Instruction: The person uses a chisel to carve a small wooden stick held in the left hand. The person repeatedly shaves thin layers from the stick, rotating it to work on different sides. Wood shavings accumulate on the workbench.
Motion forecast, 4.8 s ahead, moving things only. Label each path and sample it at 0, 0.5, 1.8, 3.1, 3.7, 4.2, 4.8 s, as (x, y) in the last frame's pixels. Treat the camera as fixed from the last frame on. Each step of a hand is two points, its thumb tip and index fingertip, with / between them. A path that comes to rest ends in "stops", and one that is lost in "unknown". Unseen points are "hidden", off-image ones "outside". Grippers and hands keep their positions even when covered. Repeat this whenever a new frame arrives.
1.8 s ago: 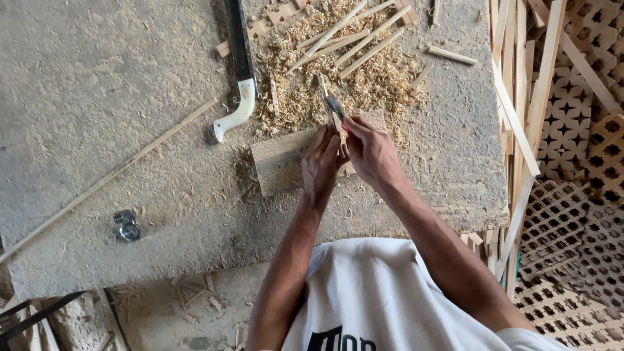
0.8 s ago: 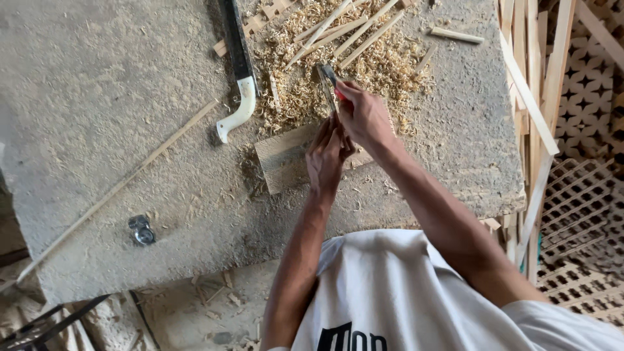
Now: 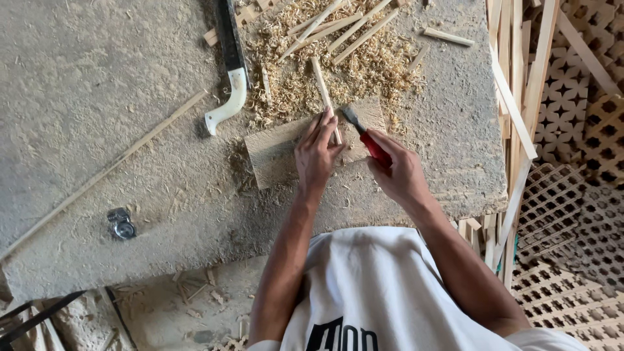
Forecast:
red-handled chisel: (365, 137) (346, 121) (346, 115) (343, 112) (342, 110) (343, 114) (340, 107)
right hand: (371, 163)/(370, 133) (354, 141)/(349, 119) (353, 138)/(348, 116) (348, 131)/(344, 109) (350, 130)/(345, 106) (350, 137)/(344, 111) (344, 127)/(339, 102)

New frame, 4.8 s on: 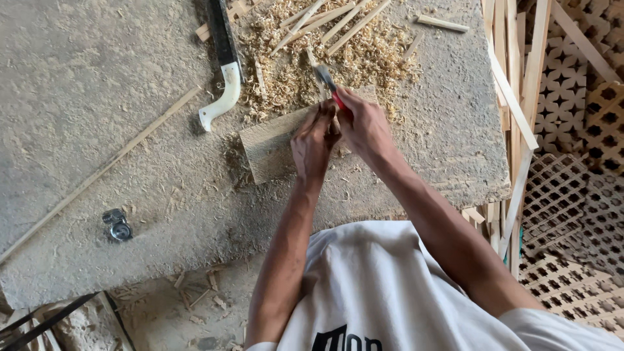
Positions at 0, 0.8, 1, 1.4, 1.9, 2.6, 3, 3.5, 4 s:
red-handled chisel: (336, 96) (343, 111) (340, 101) (346, 107) (350, 122) (350, 131) (347, 124) (349, 120) (353, 120)
left hand: (340, 133)/(333, 110) (339, 136)/(330, 114) (340, 135)/(331, 111) (340, 137)/(330, 113) (340, 131)/(331, 118) (343, 129)/(332, 122) stops
right hand: (341, 115)/(335, 90) (351, 134)/(347, 110) (350, 124)/(346, 102) (353, 129)/(348, 106) (356, 142)/(350, 117) (357, 153)/(351, 125) (352, 147)/(348, 121) (356, 144)/(352, 117) (357, 140)/(351, 115)

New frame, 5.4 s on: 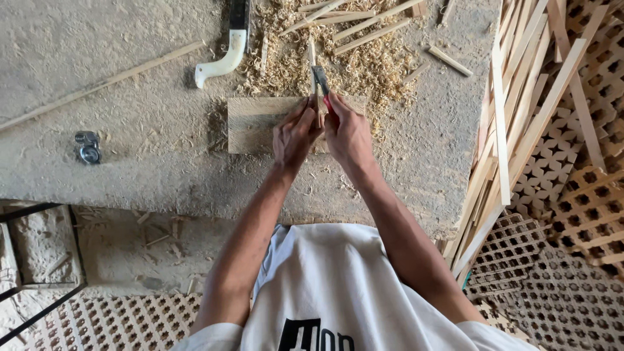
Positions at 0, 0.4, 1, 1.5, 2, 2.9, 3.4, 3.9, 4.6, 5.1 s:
red-handled chisel: (327, 97) (323, 88) (319, 74) (322, 79) (322, 76) (323, 73) (321, 71) (319, 56) (353, 126) (355, 140)
left hand: (318, 117)/(311, 121) (316, 123)/(309, 121) (320, 126)/(313, 116) (319, 122)/(315, 111) (317, 116)/(317, 109) (316, 115)/(317, 110) (316, 116)/(317, 110) (317, 115)/(315, 103) (323, 119)/(311, 115) (325, 123)/(313, 107)
right hand: (329, 121)/(326, 95) (329, 112)/(326, 88) (324, 102)/(320, 76) (324, 103)/(321, 75) (328, 96)/(320, 71) (326, 96)/(321, 71) (325, 96)/(320, 69) (324, 73)/(317, 49) (355, 159)/(356, 128) (356, 172)/(360, 142)

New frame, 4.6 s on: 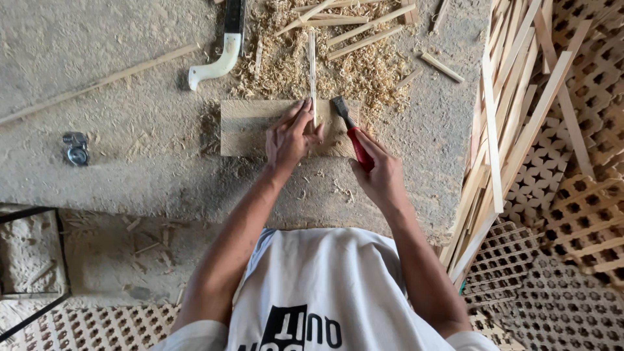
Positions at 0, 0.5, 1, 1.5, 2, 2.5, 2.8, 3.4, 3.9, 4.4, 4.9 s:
red-handled chisel: (352, 130) (354, 145) (356, 148) (337, 126) (329, 119) (330, 121) (329, 122) (329, 121) (327, 114) stops
left hand: (322, 124)/(310, 119) (323, 127)/(312, 112) (325, 130)/(317, 107) (325, 137)/(311, 114) (321, 128)/(310, 114) (319, 125)/(309, 114) stops
right hand: (353, 163)/(355, 132) (355, 177)/(359, 146) (359, 177)/(365, 147) (345, 157)/(347, 128) (332, 141)/(333, 121) (336, 142)/(334, 124) (334, 143)/(332, 125) (334, 140)/(331, 123) (333, 136)/(332, 119) stops

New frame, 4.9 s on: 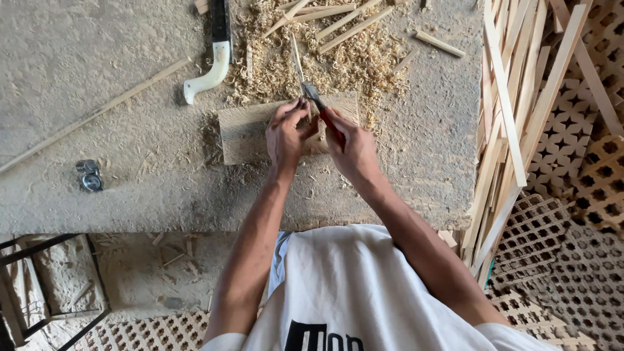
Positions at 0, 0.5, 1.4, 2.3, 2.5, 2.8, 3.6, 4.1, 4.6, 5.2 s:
red-handled chisel: (323, 111) (321, 100) (315, 102) (318, 113) (317, 110) (313, 102) (308, 88) (317, 101) (315, 111) (310, 100)
right hand: (329, 131)/(325, 113) (325, 121)/(322, 103) (322, 125)/(316, 104) (325, 135)/(321, 115) (324, 129)/(319, 109) (321, 127)/(315, 107) (313, 113)/(304, 89) (324, 125)/(315, 102) (321, 129)/(314, 109) (315, 119)/(312, 97)

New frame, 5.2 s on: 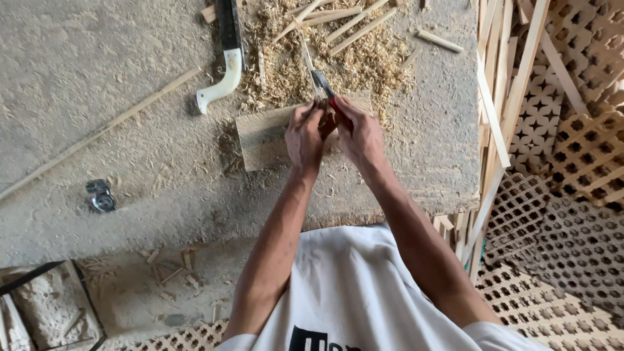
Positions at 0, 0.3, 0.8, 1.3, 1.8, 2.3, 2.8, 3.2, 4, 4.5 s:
red-handled chisel: (331, 99) (325, 85) (347, 106) (367, 140) (362, 134) (337, 115) (334, 111) (334, 111) (329, 102) (328, 98)
left hand: (333, 121)/(323, 115) (332, 118)/(323, 113) (332, 117)/(321, 116) (335, 117)/(315, 106) (324, 115)/(317, 126) (326, 114)/(318, 124) (321, 114)/(314, 108) (319, 113)/(312, 95) (328, 117)/(315, 113) (327, 112)/(315, 106)
right hand: (338, 118)/(333, 96) (331, 110)/(326, 89) (354, 125)/(348, 107) (370, 169)/(373, 141) (366, 164)/(367, 137) (341, 137)/(338, 116) (340, 130)/(335, 110) (342, 130)/(336, 111) (337, 123)/(332, 102) (335, 117)/(328, 95)

